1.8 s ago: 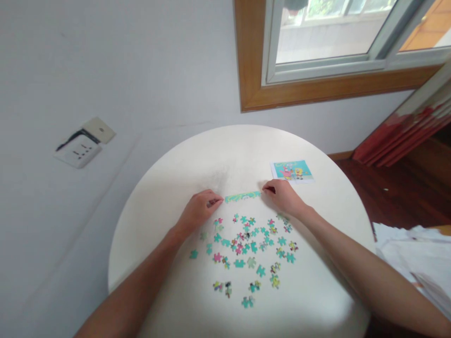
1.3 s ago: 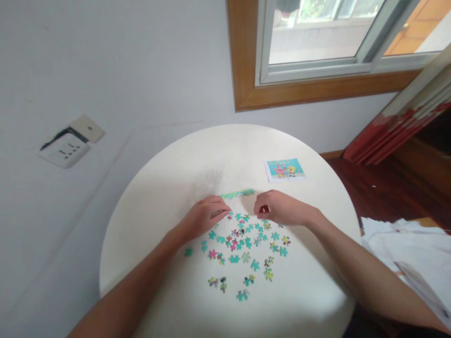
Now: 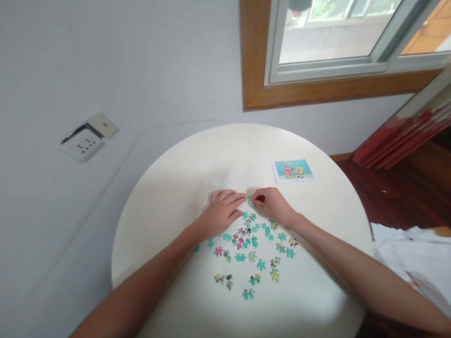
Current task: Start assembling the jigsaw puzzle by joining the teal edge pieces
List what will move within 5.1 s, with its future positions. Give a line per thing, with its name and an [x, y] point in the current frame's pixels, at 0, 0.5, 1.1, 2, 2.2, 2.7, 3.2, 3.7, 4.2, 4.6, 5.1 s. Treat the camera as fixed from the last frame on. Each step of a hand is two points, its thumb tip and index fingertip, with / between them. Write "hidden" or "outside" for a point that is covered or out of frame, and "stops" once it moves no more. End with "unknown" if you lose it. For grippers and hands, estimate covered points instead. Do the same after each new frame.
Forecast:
left hand: [243, 212]/[249, 200] [243, 213]/[249, 200] [244, 214]/[251, 203] [243, 212]/[251, 203] [243, 212]/[251, 203] [245, 212]/[252, 203] [240, 205]/[248, 196] stops
right hand: [255, 201]/[251, 204] [256, 196]/[253, 198] [255, 203]/[251, 205] [264, 194]/[257, 196] [264, 192]/[257, 193] [265, 191]/[259, 191] [274, 184]/[266, 184] [282, 187]/[276, 189] [294, 216]/[289, 218] [295, 221]/[291, 223] [300, 224]/[293, 225]

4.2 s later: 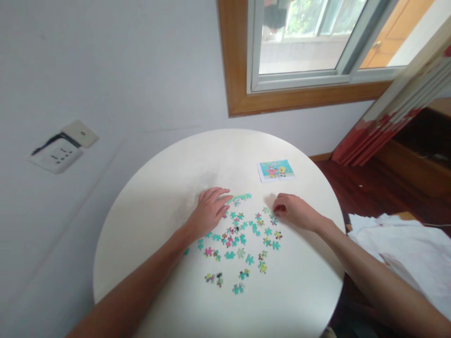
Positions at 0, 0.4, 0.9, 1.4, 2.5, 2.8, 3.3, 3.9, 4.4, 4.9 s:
multicolored puzzle piece: [273, 221] [273, 221] [276, 216] [246, 202] [233, 207] stops
right hand: [279, 213]/[274, 215] [279, 217]/[276, 219] [284, 219]/[278, 220] [245, 203]/[249, 207] [235, 211]/[232, 208] stops

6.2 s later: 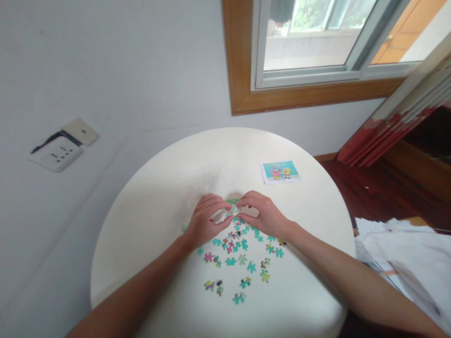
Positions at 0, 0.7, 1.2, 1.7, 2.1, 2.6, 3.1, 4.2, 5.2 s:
multicolored puzzle piece: [234, 209] [237, 205] [241, 203] [241, 203] [242, 204] [242, 205] [242, 204] [265, 210] [264, 210]
left hand: [231, 214]/[231, 210] [232, 211]/[232, 208] [235, 218]/[242, 204] [236, 219]/[243, 205] [236, 219]/[243, 205] [236, 218]/[243, 206] [235, 218]/[243, 205] [233, 216]/[242, 207] [231, 213]/[241, 208]
right hand: [238, 217]/[236, 209] [242, 210]/[242, 206] [248, 207]/[248, 204] [246, 208]/[246, 205] [245, 208]/[243, 205] [247, 209]/[245, 208] [247, 212]/[244, 210] [267, 212]/[262, 215] [264, 209]/[262, 212]

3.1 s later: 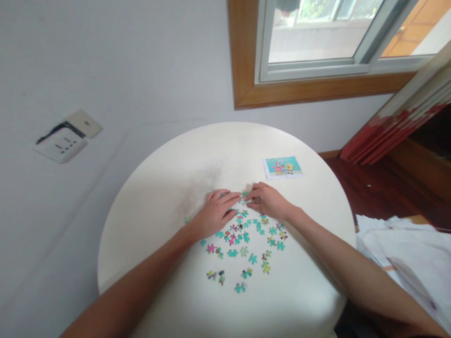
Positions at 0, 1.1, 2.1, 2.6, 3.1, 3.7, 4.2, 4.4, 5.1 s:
multicolored puzzle piece: [245, 198] [267, 204] [266, 204] [244, 203] [245, 203] [249, 201] [251, 199] [251, 200] [258, 197]
left hand: [237, 211]/[245, 199] [235, 209]/[244, 201] [233, 206]/[243, 202] [233, 209]/[244, 204] [232, 209]/[245, 203] [227, 203]/[240, 197] [224, 199]/[234, 194] [224, 198]/[234, 194] [221, 196]/[229, 192]
right hand: [249, 206]/[246, 204] [269, 206]/[264, 208] [266, 203]/[264, 206] [250, 204]/[246, 208] [250, 203]/[246, 206] [252, 201]/[250, 203] [254, 199]/[255, 198] [255, 199]/[255, 198] [264, 197]/[262, 197]

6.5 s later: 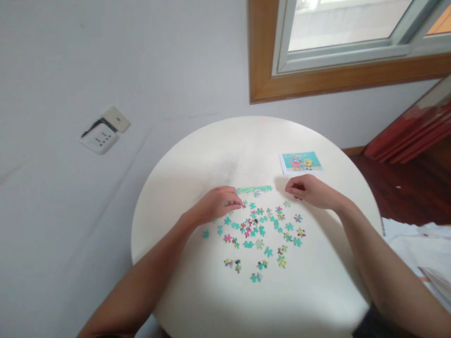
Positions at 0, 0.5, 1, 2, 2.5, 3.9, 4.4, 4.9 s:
teal puzzle piece: [256, 277] [256, 277] [256, 277] [256, 277] [259, 277] [259, 192] stops
left hand: [241, 206]/[243, 208] [254, 215]/[254, 217] [236, 195]/[237, 199] [241, 248]/[243, 243] [259, 283]/[266, 283] [251, 204]/[260, 197] stops
right hand: [290, 193]/[292, 198] [281, 190]/[281, 195] [281, 184]/[281, 189] [281, 183]/[282, 188] [281, 183]/[281, 188] [267, 190]/[265, 193] stops

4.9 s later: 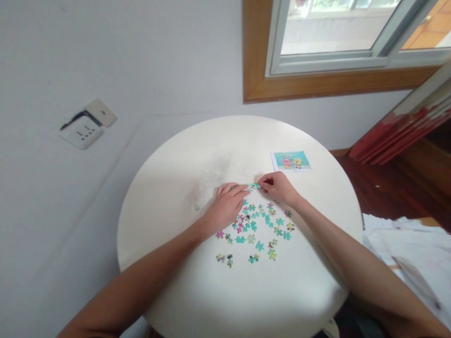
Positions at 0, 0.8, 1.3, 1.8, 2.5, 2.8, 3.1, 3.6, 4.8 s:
teal puzzle piece: [252, 188] [248, 192] [237, 190] [238, 191] [239, 192] [239, 191] [241, 190] [246, 191] [249, 191]
left hand: [244, 199]/[252, 194] [247, 197]/[248, 192] [239, 193]/[240, 190] [231, 186]/[232, 182] [240, 194]/[242, 190] [239, 193]/[242, 189] [240, 193]/[242, 189] [244, 193]/[246, 190] [246, 193]/[247, 189]
right hand: [261, 185]/[258, 189] [252, 191]/[252, 192] [255, 188]/[249, 184] [255, 188]/[249, 185] [261, 182]/[254, 182] [261, 182]/[254, 183] [259, 185]/[254, 184] [250, 195]/[248, 191] [251, 195]/[251, 192]

